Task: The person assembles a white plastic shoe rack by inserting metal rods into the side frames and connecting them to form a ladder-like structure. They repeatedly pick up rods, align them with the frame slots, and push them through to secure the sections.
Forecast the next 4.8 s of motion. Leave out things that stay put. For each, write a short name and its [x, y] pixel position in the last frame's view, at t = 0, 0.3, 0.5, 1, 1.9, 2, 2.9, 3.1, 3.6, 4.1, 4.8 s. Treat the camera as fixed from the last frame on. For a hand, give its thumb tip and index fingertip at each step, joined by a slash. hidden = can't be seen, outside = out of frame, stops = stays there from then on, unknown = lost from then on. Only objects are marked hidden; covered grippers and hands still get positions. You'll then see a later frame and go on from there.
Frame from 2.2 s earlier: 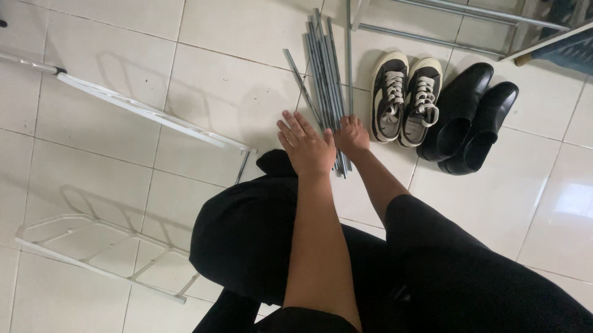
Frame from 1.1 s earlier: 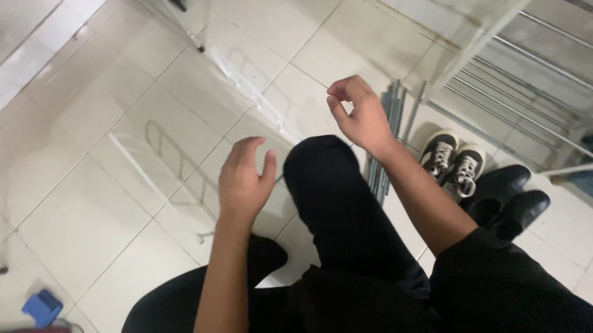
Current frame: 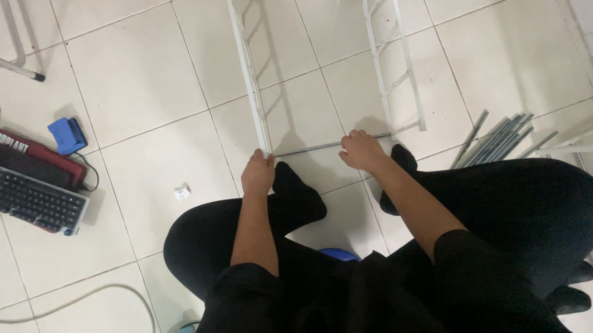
white plastic side frame: [250, 74] [261, 74] [262, 74] [271, 81] [272, 75] [276, 73] [284, 64] [280, 53] [280, 59] [276, 66] [282, 71]
white plastic side frame: [394, 65] [407, 67] [414, 69] [430, 58] [483, 27] [488, 26] [497, 35] [502, 29] [506, 19] stops
single gray metal rod: [332, 144] [338, 150] [349, 154] [364, 139] [439, 93] [447, 88] [448, 108] [448, 105] [453, 95] [450, 98] [442, 109]
left hand: [271, 155]/[263, 158] [286, 140]/[271, 138] [291, 136]/[278, 136] [297, 145]/[291, 141] [302, 123]/[306, 133] [311, 124]/[310, 131] [308, 107]/[307, 128] [310, 109]/[308, 124] [323, 133]/[312, 121] [317, 123]/[302, 113] [313, 136]/[303, 122]
right hand: [342, 154]/[347, 148] [338, 155]/[340, 134] [330, 162]/[330, 147] [334, 149]/[345, 147] [356, 135]/[372, 121] [349, 137]/[361, 122] [320, 139]/[338, 138] [317, 135]/[338, 135] [335, 137]/[339, 134] [328, 140]/[335, 134] [324, 150]/[335, 151]

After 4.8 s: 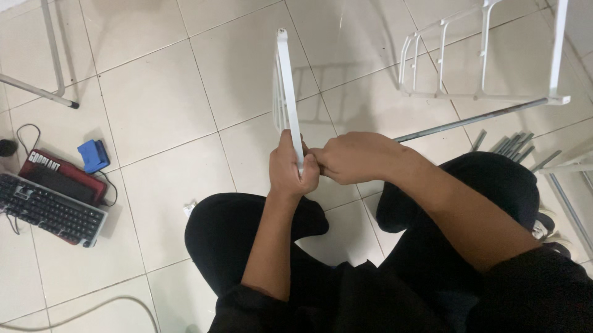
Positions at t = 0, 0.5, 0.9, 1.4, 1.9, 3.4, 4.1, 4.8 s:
white plastic side frame: [286, 97] [269, 95] [269, 92] [281, 80] [274, 97] [256, 96] [294, 101] [292, 114]
white plastic side frame: [480, 56] [471, 55] [453, 54] [452, 63] [469, 54] [446, 79] [404, 80] [397, 71]
single gray metal rod: [431, 131] [429, 123] [419, 131] [418, 141] [421, 128] [407, 141] [378, 148] [376, 152]
left hand: [311, 155]/[302, 142] [298, 148]/[292, 144] [315, 159]/[299, 152] [317, 166]/[307, 154] [294, 154]/[295, 141] [289, 150]/[286, 136] [309, 164]/[309, 158] [317, 173]/[311, 171]
right hand: [321, 168]/[332, 169] [313, 161]/[322, 161] [329, 172]/[328, 172] [315, 173]/[320, 182] [307, 162]/[321, 159] [330, 144]/[342, 143] [339, 149]/[345, 144] [346, 172]/[351, 164]

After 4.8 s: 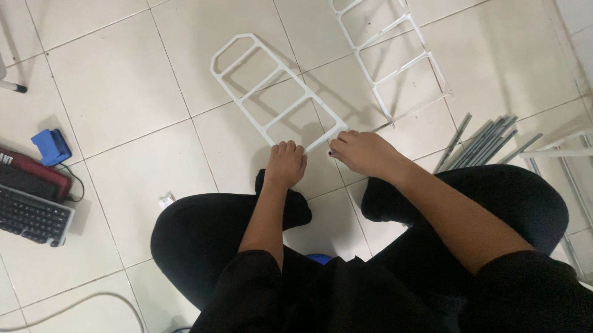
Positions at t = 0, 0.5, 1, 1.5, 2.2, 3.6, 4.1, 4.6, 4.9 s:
white plastic side frame: [275, 94] [264, 95] stops
white plastic side frame: [389, 46] [393, 48] [395, 52] [347, 62] [273, 78] [295, 66] [296, 67] [325, 62] [295, 56]
single gray metal rod: [366, 136] [368, 136] [369, 136] [344, 126] [357, 104] [435, 105] [427, 121] [428, 152] [421, 117]
left hand: [304, 158]/[297, 156] [285, 168]/[286, 162] [294, 166]/[292, 161] [318, 156]/[309, 129] [260, 117]/[242, 106] [308, 127]/[296, 111] [308, 119]/[310, 128] [320, 123]/[320, 116] [313, 112]/[311, 106]
right hand: [334, 157]/[339, 149] [334, 163]/[340, 157] [337, 160]/[340, 154] [347, 126]/[343, 124] [427, 80]/[415, 81] [335, 138]/[343, 128] [330, 144]/[352, 136] [333, 142]/[357, 154] [332, 137]/[340, 126]

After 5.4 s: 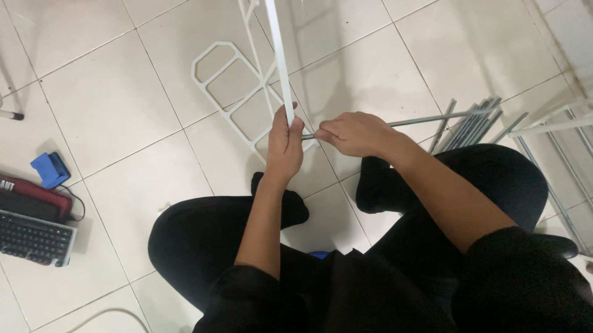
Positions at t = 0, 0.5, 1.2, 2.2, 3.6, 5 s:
white plastic side frame: [273, 65] [274, 70] [294, 75] [252, 76] [285, 89] [250, 113]
single gray metal rod: [403, 123] [404, 116] [413, 133] [394, 130] [388, 150] [347, 133]
left hand: [297, 118]/[295, 103] [300, 121]/[294, 110] [311, 122]/[304, 123] [289, 124]/[283, 119] [267, 142]/[266, 150] [268, 163]/[264, 168]
right hand: [317, 136]/[332, 141] [315, 141]/[322, 134] [314, 144]/[327, 149] [316, 135]/[325, 122] [334, 132]/[342, 106] [302, 134]/[304, 126]

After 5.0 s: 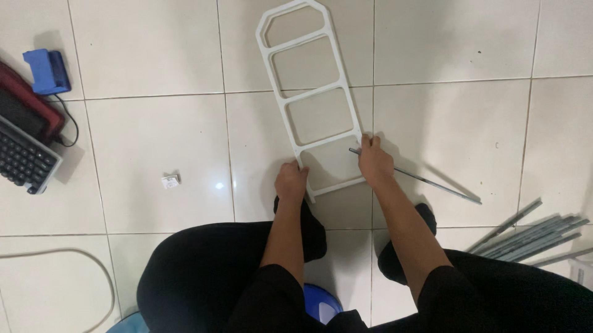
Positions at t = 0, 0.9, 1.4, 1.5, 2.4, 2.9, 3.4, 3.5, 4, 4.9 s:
white plastic side frame: [309, 98] [320, 81] [332, 87] [333, 86] [329, 76] [312, 44] stops
single gray metal rod: [415, 177] [418, 183] [415, 191] [415, 191] [407, 184] [423, 144] [585, 129] outside outside [530, 210]
left hand: [307, 168]/[298, 169] [306, 165]/[295, 149] [309, 160]/[300, 142] [310, 160]/[300, 142] [300, 149]/[292, 131] [341, 142]/[342, 125] outside outside outside [502, 253]/[506, 237]
right hand: [360, 150]/[366, 138] [360, 158]/[368, 143] [365, 152]/[374, 137] [366, 151]/[374, 136] [360, 143]/[368, 133] [365, 153]/[367, 143] outside outside [534, 300]/[562, 291] [465, 253]/[470, 252]

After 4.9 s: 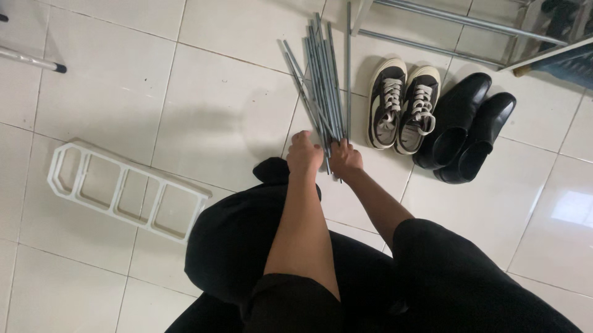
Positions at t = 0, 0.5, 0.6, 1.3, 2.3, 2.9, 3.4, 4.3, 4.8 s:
bundle of gray metal rods: [326, 93] [326, 93] [326, 93] [305, 94] [302, 89] [241, 96] [244, 138] [200, 157] [204, 145]
left hand: [316, 146]/[307, 134] [293, 138]/[285, 120] [288, 136]/[281, 120] [298, 138]/[287, 128] [297, 147]/[287, 141] [284, 102]/[266, 81] [195, 201]/[168, 176] [211, 245]/[203, 242] [214, 232]/[198, 224]
right hand: [334, 155]/[337, 148] [308, 138]/[342, 110] [308, 138]/[342, 108] [319, 138]/[332, 128] [323, 137]/[332, 128] [294, 116]/[297, 92] [287, 102]/[271, 65] [264, 159]/[267, 142] [268, 155]/[261, 134]

